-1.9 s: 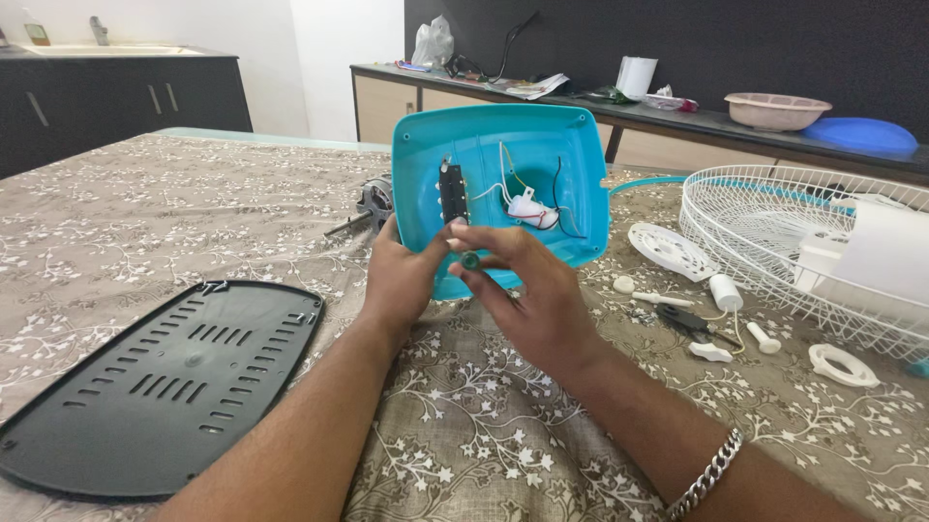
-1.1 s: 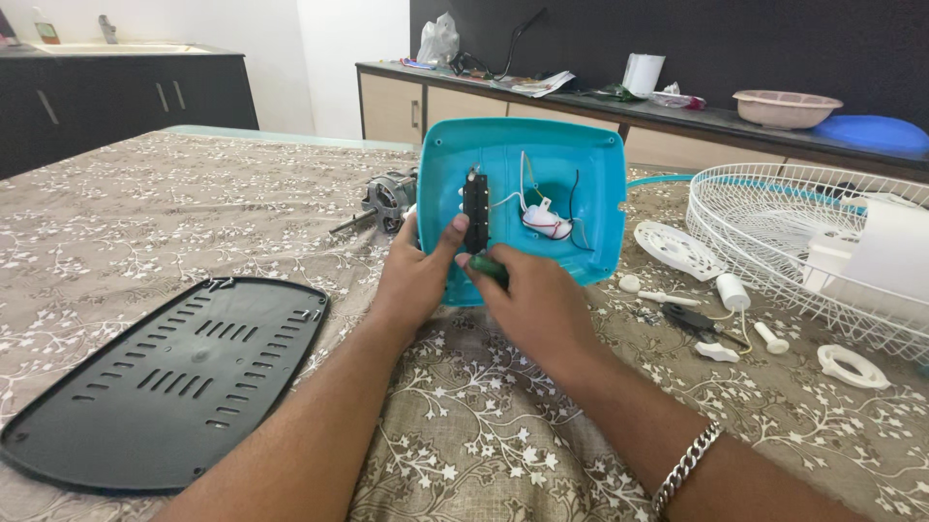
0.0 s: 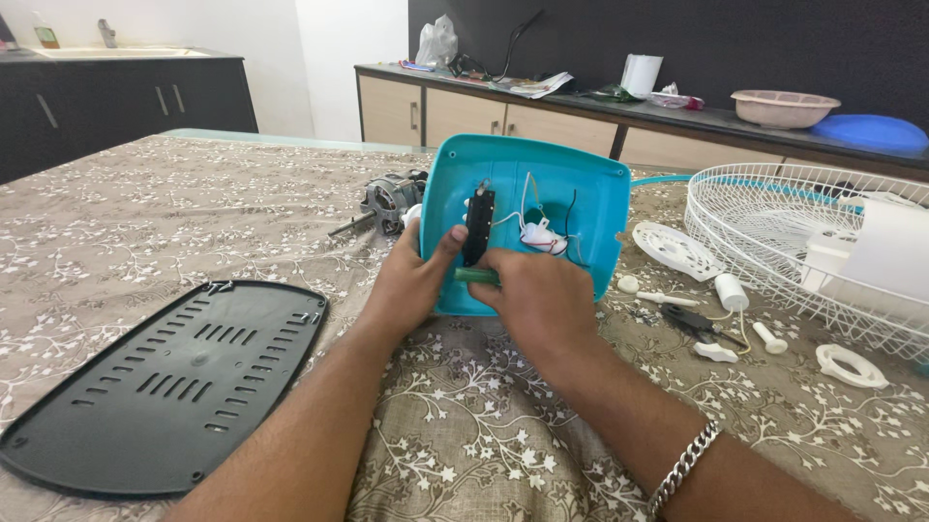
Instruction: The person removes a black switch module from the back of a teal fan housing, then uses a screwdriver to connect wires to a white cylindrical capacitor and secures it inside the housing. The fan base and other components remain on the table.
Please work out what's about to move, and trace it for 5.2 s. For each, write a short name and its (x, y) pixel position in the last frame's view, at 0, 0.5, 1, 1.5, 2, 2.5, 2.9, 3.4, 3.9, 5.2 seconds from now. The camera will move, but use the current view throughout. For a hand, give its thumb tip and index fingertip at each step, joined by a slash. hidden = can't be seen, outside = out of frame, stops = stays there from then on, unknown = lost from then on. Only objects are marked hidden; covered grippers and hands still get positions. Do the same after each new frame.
teal fan housing: (525, 225) (523, 224) (520, 227) (512, 227) (512, 227) (512, 227) (512, 227) (515, 227) (514, 224) (485, 225)
green-handled screwdriver: (480, 276) (477, 278) (513, 254) (550, 244) (537, 247) (547, 248) (542, 248) (523, 254) (474, 228) (628, 266)
black switch module with white buttons: (478, 225) (478, 225) (478, 225) (478, 225) (478, 225) (478, 225) (478, 225) (478, 225) (464, 231) (610, 320)
left hand: (461, 228)/(452, 223) (459, 232)/(449, 223) (449, 220)/(424, 217) (474, 246)/(484, 224) (467, 241)/(471, 214) (332, 277)/(326, 265) (316, 295)/(290, 275) (418, 197)/(428, 208) (412, 191)/(428, 195) (417, 194)/(388, 171)
right hand: (471, 290)/(481, 273) (471, 296)/(474, 274) (480, 271)/(480, 260) (492, 247)/(489, 238) (485, 246)/(468, 229) (509, 241)/(499, 236) (508, 245)/(498, 241) (497, 241)/(494, 231) (438, 243)/(476, 218) (582, 277)/(611, 266)

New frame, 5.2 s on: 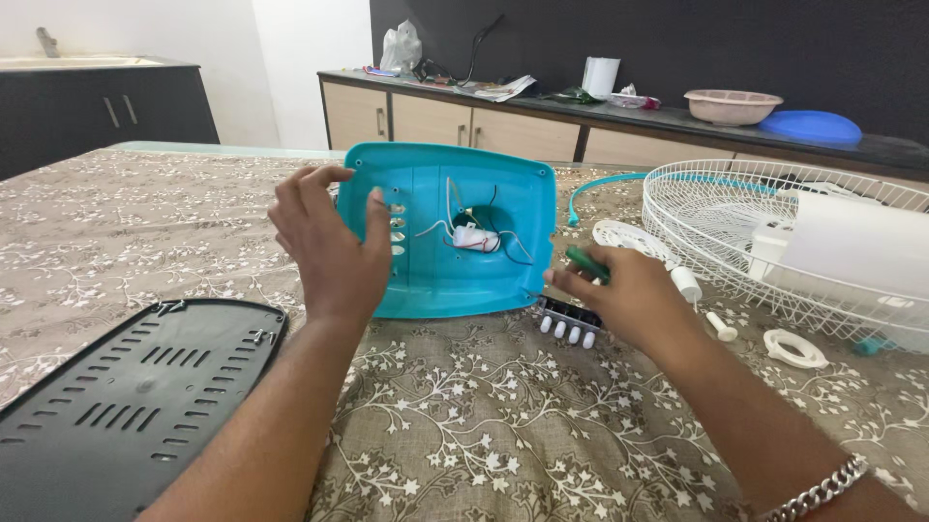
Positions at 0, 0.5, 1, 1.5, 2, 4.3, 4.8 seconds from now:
green-handled screwdriver: (591, 265) (565, 294) (538, 231) (486, 210) (490, 203) hidden (611, 75)
black switch module with white buttons: (570, 319) (567, 310) (617, 323) stops
white cylindrical capacitor with mounting tab: (475, 238) (483, 235) (491, 242) (466, 239) (460, 237) (503, 307) (497, 289)
left hand: (379, 200)/(347, 177) (483, 267)/(464, 216) (470, 218)/(442, 198) (457, 202)/(448, 200) (446, 204)/(440, 205) (472, 226)/(474, 226) (450, 221)/(453, 220)
right hand: (547, 277)/(575, 266) (552, 335)/(552, 301) (506, 242)/(513, 239) (460, 211)/(457, 207) (462, 198)/(462, 208) unknown

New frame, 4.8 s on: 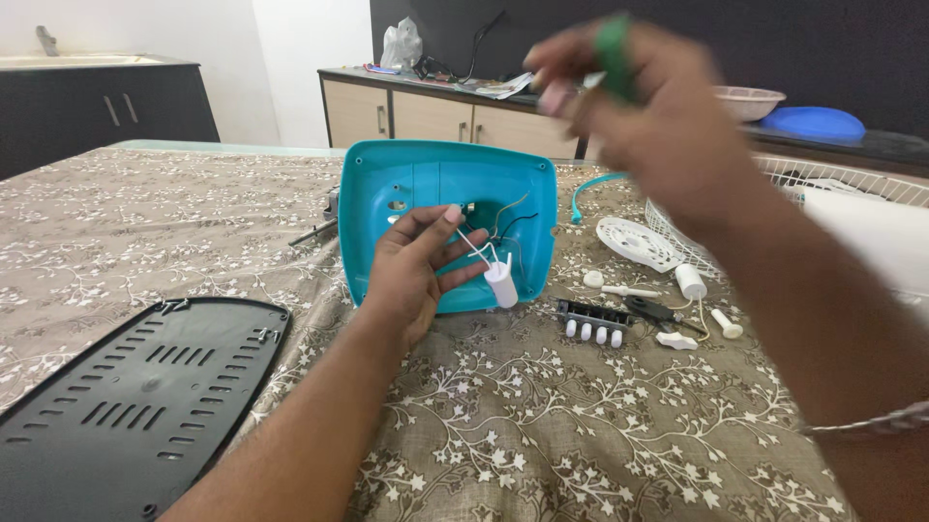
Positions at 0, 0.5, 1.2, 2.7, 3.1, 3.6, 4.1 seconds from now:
green-handled screwdriver: (615, 65) (524, 239) (535, 258) (533, 261) (525, 271) (515, 275) (523, 269)
white cylindrical capacitor with mounting tab: (501, 284) (487, 297) (522, 318) (534, 324) stops
left hand: (451, 216)/(455, 215) (453, 221)/(453, 221) (462, 237)/(473, 242) (471, 265)/(477, 235) (475, 259)/(472, 261) (474, 253)/(468, 266) (463, 236)/(468, 262)
right hand: (548, 136)/(544, 96) (494, 240)/(495, 237) (499, 252)/(498, 251) (500, 256)/(498, 265) (491, 268)/(491, 265) (485, 273)/(487, 264) (492, 264)/(491, 267)

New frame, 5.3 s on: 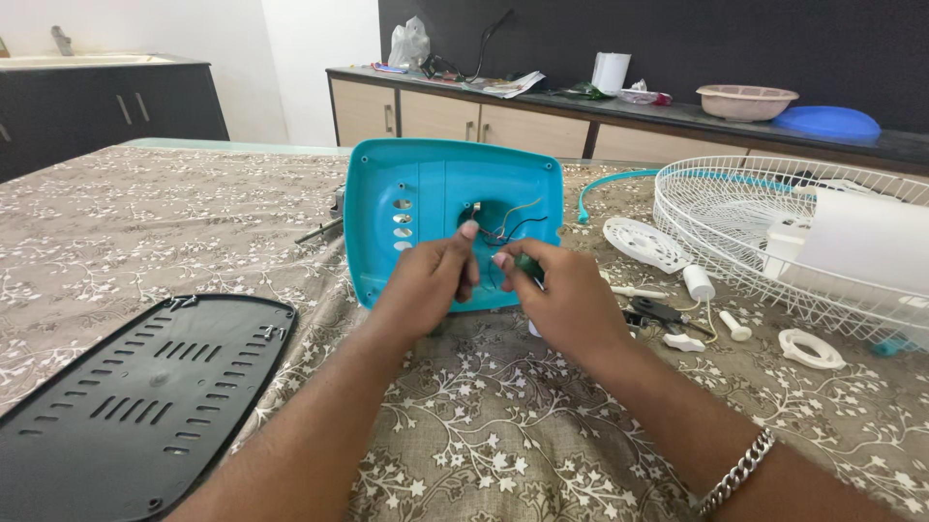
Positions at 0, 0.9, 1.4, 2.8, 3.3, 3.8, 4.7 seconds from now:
green-handled screwdriver: (528, 265) (524, 272) (548, 255) (561, 276) (568, 271) (536, 238) (521, 239)
white cylindrical capacitor with mounting tab: (534, 326) (524, 328) (516, 324) (583, 331) (591, 339) (566, 399) (566, 399)
left hand: (475, 234)/(473, 275) (481, 254)/(475, 269) (491, 260)/(494, 265) (491, 258)/(477, 241) (498, 253)/(491, 242) (484, 233)/(472, 230) (455, 223)/(427, 201)
right hand: (499, 264)/(500, 261) (494, 274)/(495, 269) (510, 245)/(509, 246) (537, 295)/(548, 305) (526, 316)/(563, 291) (500, 252)/(516, 226) (534, 209)/(518, 236)

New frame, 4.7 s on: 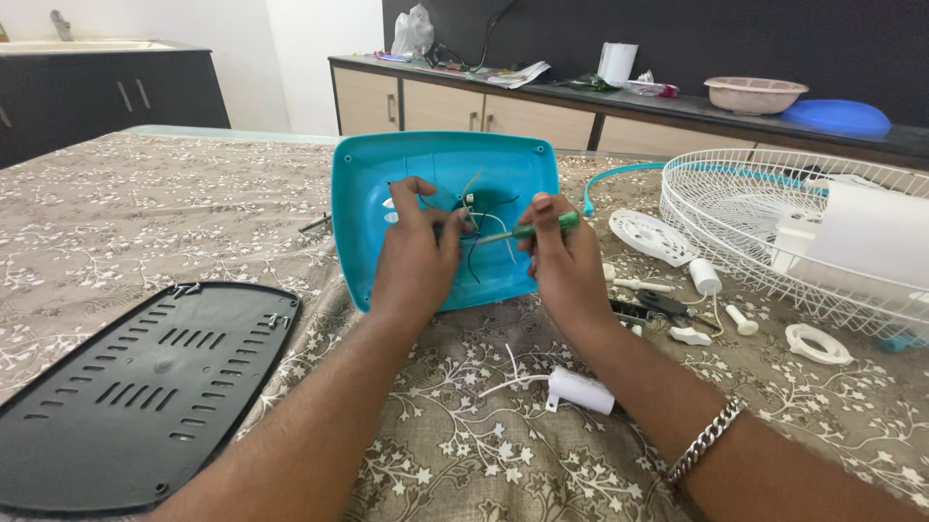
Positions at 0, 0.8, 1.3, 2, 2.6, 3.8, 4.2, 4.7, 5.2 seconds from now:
teal fan housing: (444, 220) (444, 218) (444, 218) (444, 218) (444, 218) (444, 218) (452, 218) (458, 218) (468, 219)
green-handled screwdriver: (525, 231) (547, 221) (549, 222) (538, 225) (535, 222) (518, 224) (534, 227) (525, 221) (527, 220)
left hand: (460, 214)/(431, 192) (477, 264)/(483, 241) (484, 249)/(477, 237) (479, 245)/(475, 237) (475, 248)/(479, 235) (466, 255)/(465, 237) (482, 262)/(470, 227) (477, 256)/(462, 215) (483, 264)/(478, 221)
right hand: (539, 200)/(523, 228) (549, 207)/(547, 215) (555, 209)/(553, 214) (542, 214)/(537, 222) (538, 216)/(537, 217) (508, 227)/(509, 222) (537, 216)/(562, 201) (521, 223)/(546, 181) (518, 222)/(555, 161)

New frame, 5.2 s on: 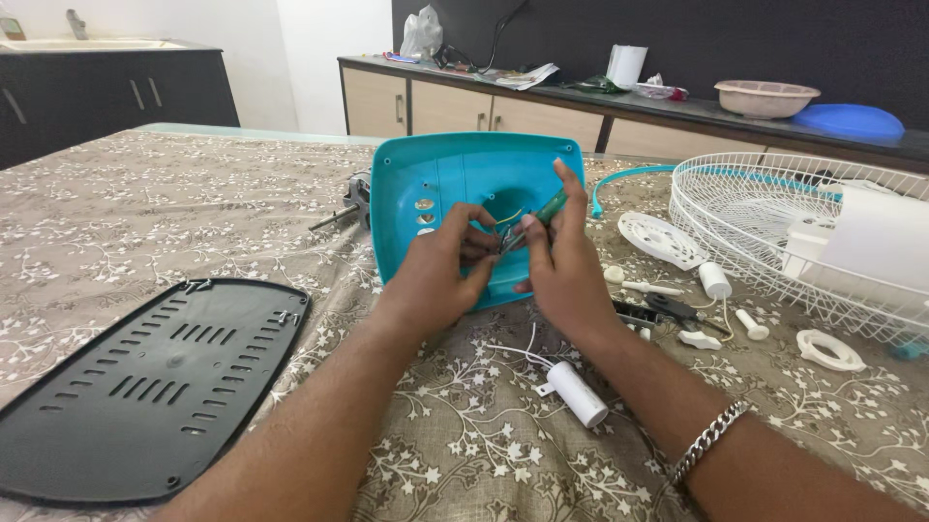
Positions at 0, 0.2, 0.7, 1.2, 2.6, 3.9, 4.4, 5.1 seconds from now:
teal fan housing: (478, 219) (471, 219) (469, 221) (457, 217) (462, 215) stops
green-handled screwdriver: (536, 220) (542, 224) (541, 225) (586, 192) (539, 239) (523, 244) stops
left hand: (491, 265)/(486, 222) (491, 266)/(490, 220) (482, 254)/(478, 228) (483, 243)/(472, 239) (491, 257)/(491, 236) (490, 253)/(493, 235) (489, 245)/(483, 231) (482, 250)/(483, 235)
right hand: (527, 222)/(565, 161) (536, 220)/(588, 161) (541, 215)/(586, 168) (593, 172)/(606, 139) (506, 245)/(503, 255) (497, 251)/(507, 245) stops

